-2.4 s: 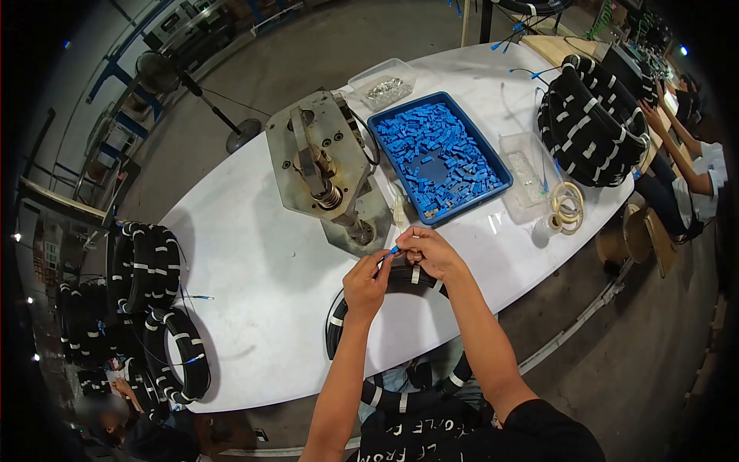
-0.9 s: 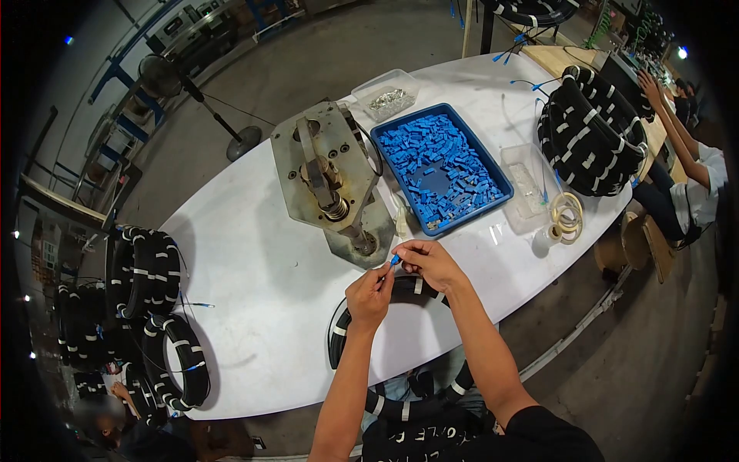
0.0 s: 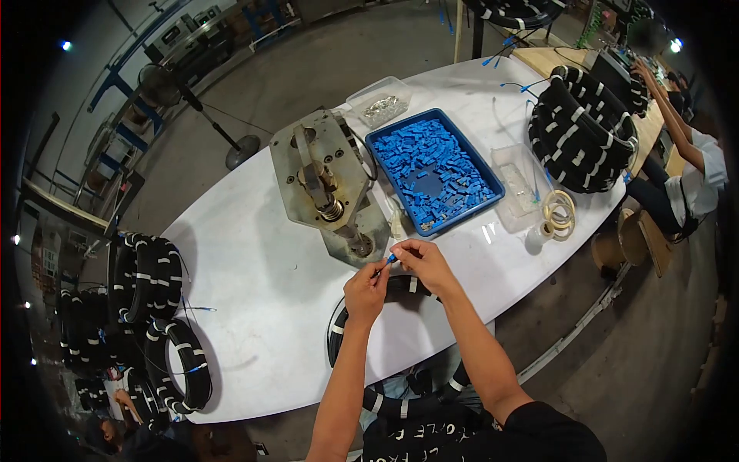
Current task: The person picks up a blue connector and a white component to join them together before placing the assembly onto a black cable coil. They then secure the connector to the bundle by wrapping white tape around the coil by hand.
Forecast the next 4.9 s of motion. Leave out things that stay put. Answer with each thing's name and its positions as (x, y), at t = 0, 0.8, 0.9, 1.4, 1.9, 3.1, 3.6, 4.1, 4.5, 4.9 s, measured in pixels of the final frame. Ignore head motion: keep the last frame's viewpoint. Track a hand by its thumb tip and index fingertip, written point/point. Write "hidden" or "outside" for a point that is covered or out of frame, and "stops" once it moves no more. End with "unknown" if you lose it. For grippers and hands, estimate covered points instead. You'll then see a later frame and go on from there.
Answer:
black cable coil with white tape bands: (401, 346) (476, 313) (483, 308) (490, 287) (492, 282) (486, 285) (484, 283) stops
small blue connector: (391, 259) (493, 229) (497, 224) hidden hidden (497, 216) (497, 213) stops
tiny white connector cap: hidden hidden hidden hidden hidden hidden (521, 186) (506, 205) stops
left hand: (388, 267)/(385, 263) (491, 238)/(488, 231) (495, 232)/(491, 227) (494, 215)/(493, 207) stops
right hand: (395, 251)/(391, 252) (499, 222)/(501, 225) (504, 217)/(508, 223) (503, 204)/(508, 213) (502, 207)/(504, 210) (517, 203)/(514, 203) (525, 190)/(523, 186) (514, 207)/(510, 205) (514, 204)/(508, 201) (509, 207)/(503, 204)

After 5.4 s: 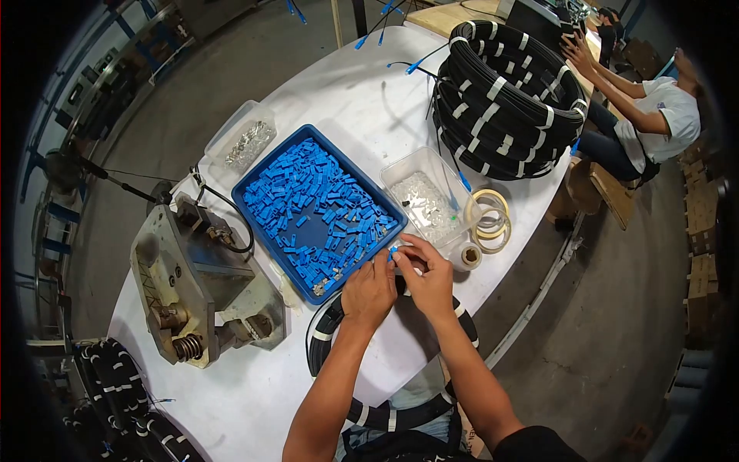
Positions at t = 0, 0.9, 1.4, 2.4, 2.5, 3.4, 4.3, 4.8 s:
black cable coil with white tape bands: (393, 352) (392, 353) (384, 360) (326, 410) (323, 408) (330, 410) (325, 401) (323, 398)
small blue connector: (393, 251) (392, 249) (391, 253) (351, 336) (347, 339) hidden hidden hidden
left hand: (389, 261)/(383, 252) (388, 261)/(382, 251) (392, 274)/(381, 255) (269, 392)/(238, 377) (274, 400)/(247, 384) (279, 394)/(254, 385) (271, 383)/(250, 374) (265, 382)/(245, 367)
right hand: (396, 255)/(399, 239) (396, 254)/(398, 242) (399, 250)/(400, 239) (355, 335)/(357, 328) (348, 341)/(349, 333) (332, 361)/(322, 337) (325, 354)/(323, 331) (316, 352)/(309, 322)

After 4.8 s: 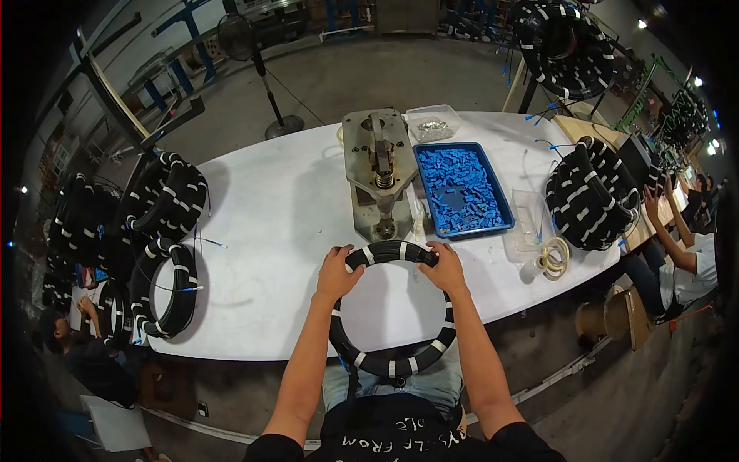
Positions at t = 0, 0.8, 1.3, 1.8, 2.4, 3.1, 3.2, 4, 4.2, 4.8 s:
left hand: (362, 266)/(352, 247) (363, 270)/(354, 259) (364, 268)/(353, 258) (362, 266)/(353, 254) (348, 255)/(342, 243) (354, 262)/(348, 253) (355, 262)/(349, 253) (505, 258)/(508, 251) (540, 252)/(541, 247) (560, 249)/(562, 245)
right hand: (419, 266)/(428, 245) (414, 269)/(426, 258) (411, 266)/(420, 253) (410, 265)/(417, 250) (416, 255)/(424, 239) (420, 262)/(430, 243) (420, 262)/(429, 245) (532, 279)/(532, 276) (559, 278)/(562, 275) (556, 267)/(578, 253)

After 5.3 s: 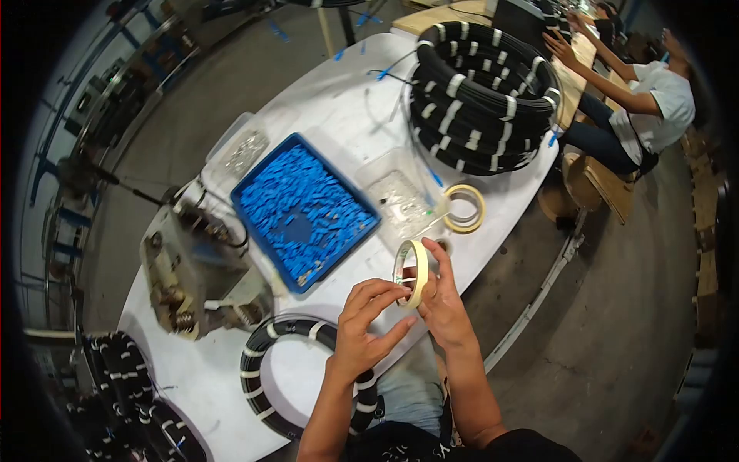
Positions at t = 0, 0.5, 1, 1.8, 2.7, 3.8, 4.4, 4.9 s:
roll of white masking tape: (411, 273) (335, 314) (299, 330) (255, 392) (275, 395) (272, 393) (268, 388) (274, 383)
left hand: (409, 318)/(402, 290) (305, 332)/(319, 321) (264, 334)/(281, 327) (241, 407)/(235, 400) (277, 405)/(279, 396) (270, 397)/(279, 394) (269, 392)/(277, 388) (257, 383)/(268, 381)
right hand: (431, 286)/(425, 243) (351, 327)/(354, 307) (319, 358)/(315, 344) (262, 403)/(259, 399) (283, 412)/(270, 402) (281, 409)/(273, 403) (278, 397)/(271, 397) (285, 412)/(274, 412)

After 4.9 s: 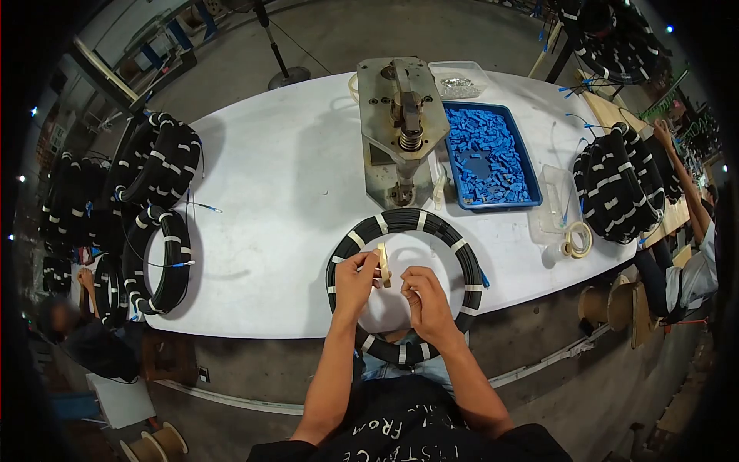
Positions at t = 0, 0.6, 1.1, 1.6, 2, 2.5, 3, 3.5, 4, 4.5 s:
black cable coil with white tape bands: (404, 285) (404, 285) (404, 285) (411, 286) (408, 283) (405, 284) (403, 267) (406, 264) (415, 255) (418, 251)
roll of white masking tape: (382, 266) (392, 263) (400, 265) (419, 251) (418, 247) (430, 251) (444, 264) (440, 259) (436, 243) (426, 235)
left hand: (377, 253)/(383, 259) (391, 252)/(394, 257) (395, 250)/(401, 256) (379, 231)/(360, 200) (379, 242)/(366, 223) (373, 244)/(362, 225) (349, 248)/(358, 195) (408, 257)/(407, 192) (428, 242)/(417, 191) (424, 238)/(416, 188)
right hand: (405, 293)/(403, 284) (405, 278)/(406, 273) (406, 281)/(408, 249) (423, 261)/(434, 234) (429, 251)/(425, 244) (435, 261)/(427, 262) (447, 289)/(440, 281) (453, 279)/(435, 282) (440, 247)/(423, 248) (418, 258)/(411, 243)

